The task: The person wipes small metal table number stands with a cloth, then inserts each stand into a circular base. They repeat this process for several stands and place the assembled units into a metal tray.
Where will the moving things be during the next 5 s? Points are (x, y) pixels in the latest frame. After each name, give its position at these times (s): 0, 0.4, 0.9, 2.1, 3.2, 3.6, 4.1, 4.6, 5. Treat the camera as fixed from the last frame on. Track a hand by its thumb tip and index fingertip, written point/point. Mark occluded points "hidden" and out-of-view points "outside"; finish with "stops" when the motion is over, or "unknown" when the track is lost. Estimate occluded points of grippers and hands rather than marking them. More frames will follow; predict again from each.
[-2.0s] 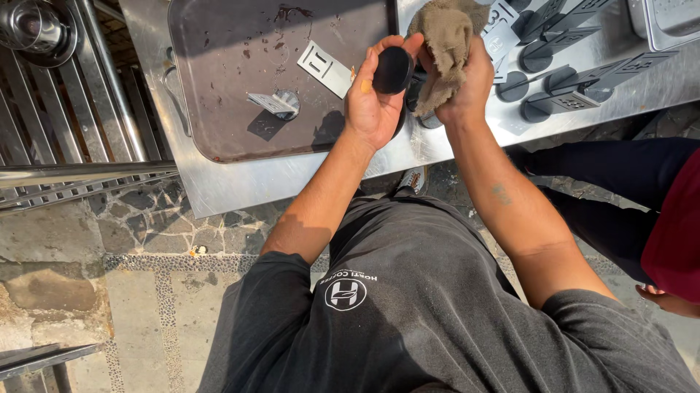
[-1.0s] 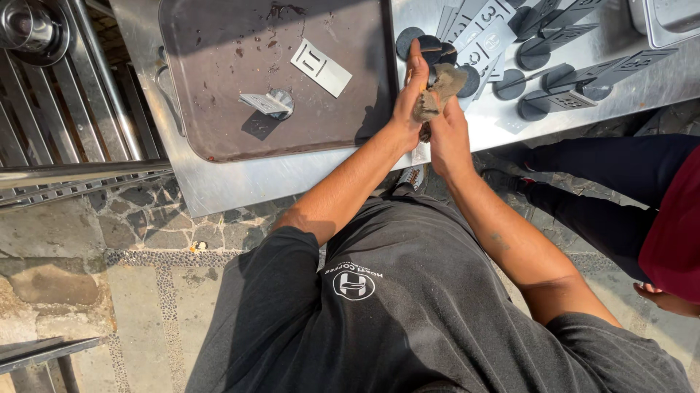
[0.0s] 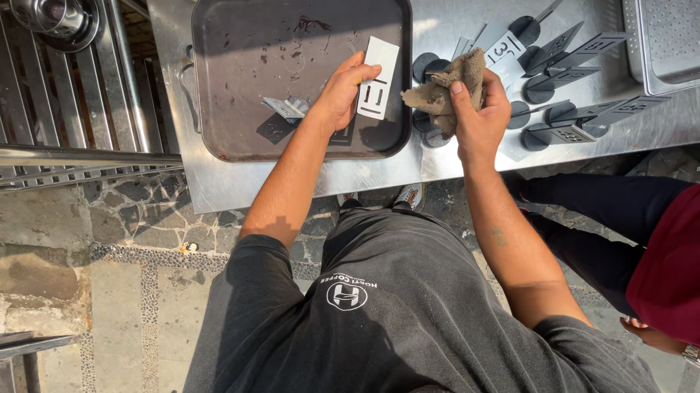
brown cloth: (448, 90) (394, 97) (389, 131) (435, 119) (422, 139) (455, 154) (393, 146) (388, 150) (376, 119)
metal number plate 11: (377, 77) (394, 59) (389, 73) (394, 78) (417, 93) (454, 55) outside stops
left hand: (376, 68)/(383, 62) (367, 51)/(401, 25) (364, 49)/(388, 24) (332, 58)/(401, 14) (421, 57)/(430, 38) (465, 69)/(455, 32) (285, 136)/(249, 114) (242, 136)/(222, 116) (225, 144)/(206, 132)
right hand: (456, 85)/(467, 70) (393, 107)/(391, 67) (392, 138)/(387, 114) (457, 99)/(442, 95) (426, 146)/(426, 124) (468, 143)/(454, 140) (393, 167)/(386, 133) (385, 163)/(386, 141) (370, 133)/(382, 98)

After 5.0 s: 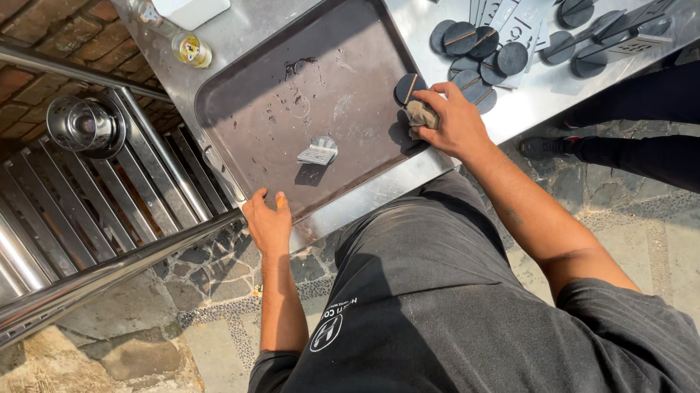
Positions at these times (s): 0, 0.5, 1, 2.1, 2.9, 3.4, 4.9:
brown cloth: (420, 116) (428, 91) (409, 116) (428, 182) (436, 173) (495, 207) hidden
round black base: (410, 90) (410, 90) (408, 128) (436, 68) (436, 68) (436, 68) hidden
left hand: (281, 194)/(260, 189) (316, 197)/(319, 184) (416, 198)/(421, 189) (441, 194)/(445, 161) (438, 168)/(446, 156) (506, 197)/(494, 183) outside
right hand: (418, 132)/(420, 94) (429, 108)/(429, 82) (409, 149)/(409, 104) (461, 149)/(415, 163) (543, 183)/(521, 175) (512, 230)/(498, 176) (388, 274)/(384, 269)

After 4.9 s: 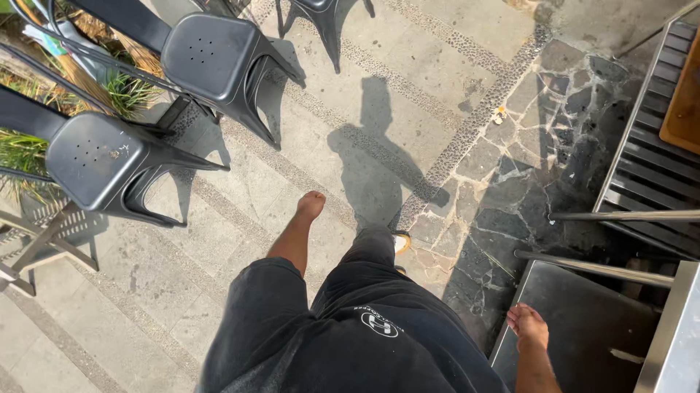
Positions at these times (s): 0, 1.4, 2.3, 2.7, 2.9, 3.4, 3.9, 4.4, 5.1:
left hand: (330, 187)/(327, 189) outside outside (502, 96)/(505, 103) (470, 94)/(472, 98) (380, 122)/(375, 117) (535, 217)/(528, 217) (521, 282)/(518, 278) outside
right hand: (518, 298)/(515, 294) (421, 141)/(422, 144) (497, 151)/(491, 156) (505, 157)/(498, 164) (480, 202)/(473, 208) (419, 236)/(420, 243) (398, 313)/(392, 308) outside outside

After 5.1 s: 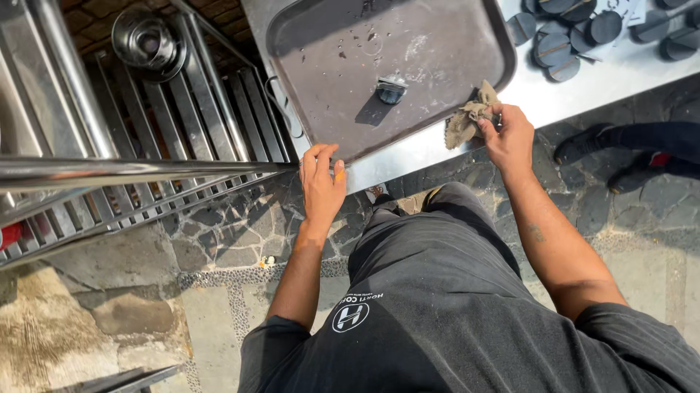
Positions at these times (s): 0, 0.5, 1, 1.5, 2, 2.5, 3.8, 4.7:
brown cloth: (470, 116) (473, 81) (473, 81) (473, 81) (473, 81) (473, 81) (470, 91) (482, 69)
round black base: (605, 27) (605, 27) (583, 50) (574, 79) (574, 65) (569, 77) (581, 65) (581, 65)
metal number plate 7: hidden hidden hidden (624, 15) (630, 1) stops
left hand: (340, 164)/(335, 146) (462, 180)/(466, 168) (563, 63)/(574, 22) (602, 23)/outside outside outside outside outside
right hand: (481, 122)/(493, 110) (508, 99)/(517, 76) (568, 69)/(593, 26) (561, 88)/(612, 49) (565, 68)/(608, 37) (610, 51)/(606, 54) (465, 99)/(468, 65) (485, 56)/(491, 39)

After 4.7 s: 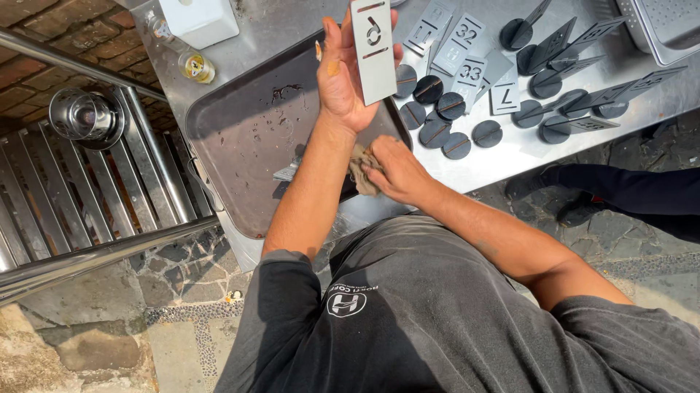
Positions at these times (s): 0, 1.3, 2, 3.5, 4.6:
brown cloth: (365, 170) (502, 210) (424, 115) (366, 156) (359, 158)
metal number plate 6: (374, 46) (487, 127) (417, 82) (323, 93) (521, 134)
left hand: (331, 25)/(378, 6) (474, 123)/(479, 114) (401, 73)/(451, 58) (280, 81)/(289, 49) (500, 123)/(501, 120)
right hand: (368, 157)/(372, 144) (502, 206)/(499, 206) (434, 119)/(431, 104) (367, 152)/(368, 135) (519, 160)/(553, 127)

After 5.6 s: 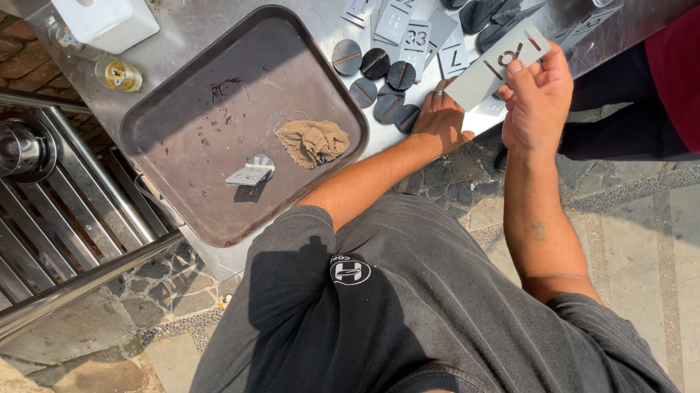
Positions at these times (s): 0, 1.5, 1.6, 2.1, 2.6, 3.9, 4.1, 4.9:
metal number plate 6: (498, 64) (529, 87) (516, 93) (459, 99) (456, 92) (449, 103) stops
left hand: (467, 134)/(459, 90) (437, 124)/(444, 82) (433, 125)/(442, 81) (431, 124)/(435, 88) stops
right hand: (514, 58)/(527, 40) (538, 78)/(521, 33) (526, 79)/(517, 54) (444, 99)/(454, 85) (439, 97)/(446, 90) (440, 109)/(450, 105) (442, 125)/(451, 98) (443, 116)/(453, 105)

